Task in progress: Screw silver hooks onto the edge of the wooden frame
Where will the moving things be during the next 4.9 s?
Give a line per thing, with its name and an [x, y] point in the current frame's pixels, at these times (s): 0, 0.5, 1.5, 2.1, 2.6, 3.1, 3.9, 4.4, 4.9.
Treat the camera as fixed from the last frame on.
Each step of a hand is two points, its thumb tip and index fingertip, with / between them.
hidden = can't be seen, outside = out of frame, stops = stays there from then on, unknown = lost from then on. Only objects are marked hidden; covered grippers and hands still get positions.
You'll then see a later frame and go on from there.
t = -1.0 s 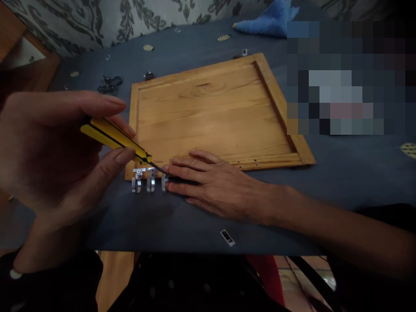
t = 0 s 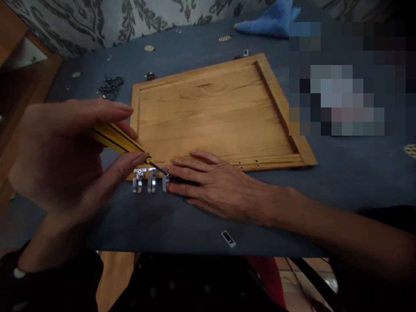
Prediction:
left hand: [145, 164]/[127, 112] [145, 163]/[133, 101] unknown

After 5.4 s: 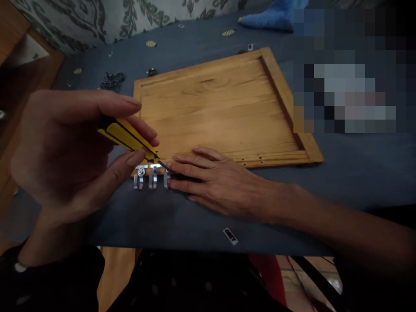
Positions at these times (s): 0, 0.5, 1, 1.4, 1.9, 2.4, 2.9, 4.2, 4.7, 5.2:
left hand: [150, 160]/[133, 102] [143, 157]/[121, 93] [147, 157]/[131, 95] [145, 162]/[136, 95] unknown

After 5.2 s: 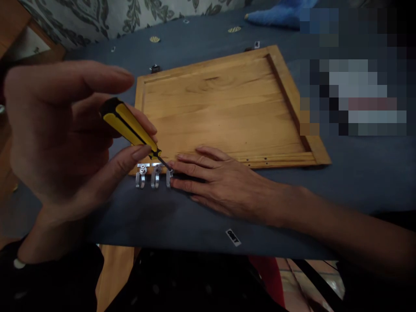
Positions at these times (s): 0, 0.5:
left hand: [148, 157]/[102, 89] [151, 156]/[105, 75]

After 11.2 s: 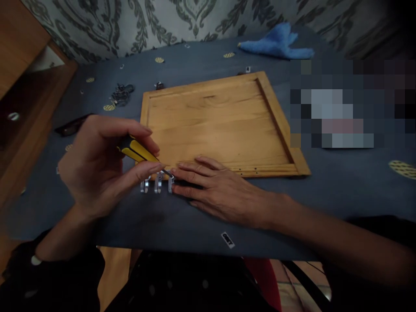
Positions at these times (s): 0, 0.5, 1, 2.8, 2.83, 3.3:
left hand: [165, 160]/[153, 130] [158, 165]/[149, 124] [148, 157]/[148, 117] [155, 167]/[160, 128] [156, 167]/[162, 134] [152, 164]/[147, 127]

